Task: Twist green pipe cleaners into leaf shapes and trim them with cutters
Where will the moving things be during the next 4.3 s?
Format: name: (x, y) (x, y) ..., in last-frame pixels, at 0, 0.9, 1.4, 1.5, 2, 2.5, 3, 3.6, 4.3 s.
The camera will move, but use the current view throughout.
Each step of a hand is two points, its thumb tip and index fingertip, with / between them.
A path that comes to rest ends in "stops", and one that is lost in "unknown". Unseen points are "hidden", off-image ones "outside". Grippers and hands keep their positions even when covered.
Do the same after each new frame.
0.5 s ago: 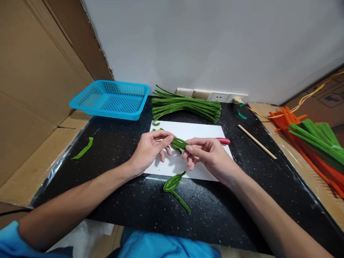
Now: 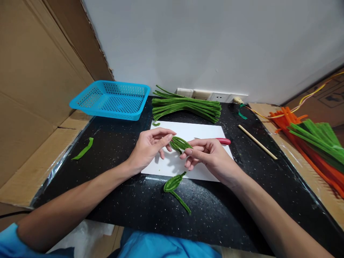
green pipe cleaner leaf: (180, 144) (182, 146) (180, 149) (180, 148) (181, 147) (180, 143) (171, 150) (168, 151) (167, 153)
left hand: (176, 137)/(176, 136) (177, 143)/(177, 140) (178, 146)/(173, 142) (177, 146)/(174, 141) (173, 138)/(175, 144) (174, 142)/(169, 148) (178, 151)/(177, 151) (180, 150)/(180, 158) (180, 154)/(175, 164)
right hand: (184, 151)/(181, 152) (185, 151)/(182, 152) (185, 154)/(182, 157) (184, 155)/(182, 157) (185, 152)/(185, 156) (192, 140)/(187, 142) (184, 149)/(184, 151) (178, 153)/(181, 152) (183, 159)/(183, 168)

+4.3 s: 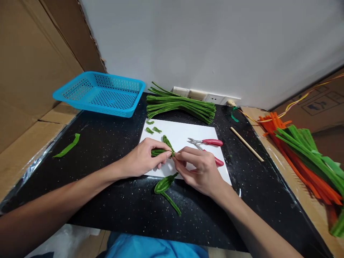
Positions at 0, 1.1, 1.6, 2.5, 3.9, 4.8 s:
green pipe cleaner leaf: (160, 153) (164, 155) (165, 154) (163, 158) (170, 149) (165, 156)
left hand: (173, 154)/(168, 164) (171, 155)/(177, 158) (170, 154)/(176, 155) (172, 159)/(175, 166) (176, 147)/(175, 159) (176, 153)/(171, 165)
right hand: (176, 159)/(176, 169) (172, 154)/(173, 161) (175, 152)/(176, 161) (176, 162)/(174, 167) (181, 144)/(179, 150) (175, 153)/(176, 155)

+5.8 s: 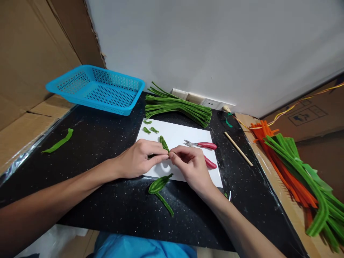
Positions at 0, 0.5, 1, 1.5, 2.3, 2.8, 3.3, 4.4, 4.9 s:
green pipe cleaner leaf: (159, 156) (163, 163) (160, 156) (167, 153) (169, 146) (167, 149) (172, 150) (170, 148) (170, 151)
left hand: (167, 157)/(167, 163) (173, 163)/(167, 174) (173, 155)/(167, 167) (174, 148)/(169, 160) (170, 142)/(164, 147) (174, 150)/(168, 153) (173, 145)/(168, 148) (173, 149)/(164, 151) (172, 148)/(166, 143)
right hand: (168, 153)/(167, 161) (173, 163)/(167, 167) (173, 158)/(172, 164) (178, 150)/(178, 159) (171, 151)/(171, 162) (171, 150)/(168, 159) (173, 148)/(169, 157) (166, 153)/(171, 157) (168, 152)/(171, 156)

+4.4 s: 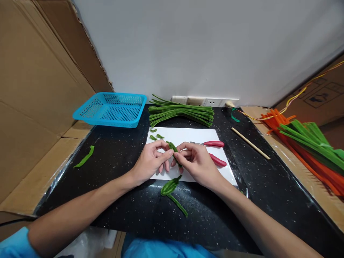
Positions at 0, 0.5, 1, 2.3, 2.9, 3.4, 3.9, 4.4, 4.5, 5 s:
left hand: (177, 152)/(170, 154) (176, 150)/(171, 147) (174, 149)/(170, 147) (175, 151)/(170, 146) (177, 150)/(176, 155) (179, 154)/(171, 161) (179, 153)/(175, 160) (179, 158)/(174, 159) stops
right hand: (171, 155)/(176, 159) (172, 154)/(176, 158) (173, 152)/(174, 158) (174, 154)/(175, 154) (179, 145)/(181, 147) (173, 151)/(180, 163) (173, 154)/(185, 162) (172, 154)/(178, 157) (171, 154)/(178, 159) (171, 153)/(177, 157)

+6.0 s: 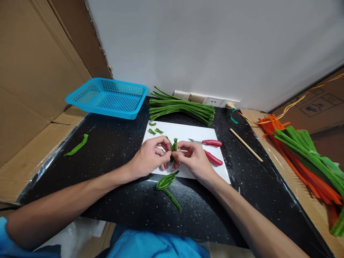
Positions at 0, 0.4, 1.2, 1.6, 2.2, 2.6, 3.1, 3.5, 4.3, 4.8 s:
green pipe cleaner leaf: (174, 150) (174, 148) (179, 153) (179, 151) (177, 143) (178, 147) (172, 142) (172, 148) (170, 168) (172, 158)
left hand: (175, 156)/(169, 152) (177, 151)/(171, 149) (174, 156)/(170, 165) (174, 156)/(168, 165) (173, 143)/(170, 155) (175, 152)/(175, 146) (170, 137)/(171, 148) (163, 136)/(165, 136) (165, 141)/(167, 142) (167, 145)/(169, 146)
right hand: (168, 155)/(176, 157) (171, 150)/(175, 150) (174, 150)/(170, 152) (172, 149)/(173, 158) (183, 138)/(177, 142) (183, 137)/(181, 154) (181, 140)/(179, 141) (179, 149)/(178, 149) (182, 158)/(175, 156) (183, 156)/(181, 159)

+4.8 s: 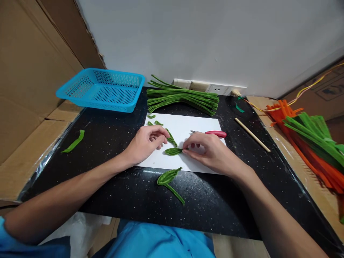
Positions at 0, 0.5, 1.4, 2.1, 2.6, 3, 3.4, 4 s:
green pipe cleaner leaf: (173, 151) (173, 148) (171, 150) (172, 143) (170, 145) (171, 144) (170, 146) (169, 148)
left hand: (167, 138)/(169, 139) (172, 146)/(174, 145) (175, 146)/(175, 148) (171, 143)/(170, 143) (171, 145)/(171, 146) (173, 145)/(177, 141) (173, 144)/(175, 146) (177, 146)/(176, 152)
right hand: (184, 149)/(183, 152) (181, 145)/(180, 144) (179, 141)/(180, 144) (177, 143)/(175, 141) (174, 145)/(174, 148) (175, 147)/(174, 147) (173, 146)/(177, 151) (173, 147)/(178, 152)

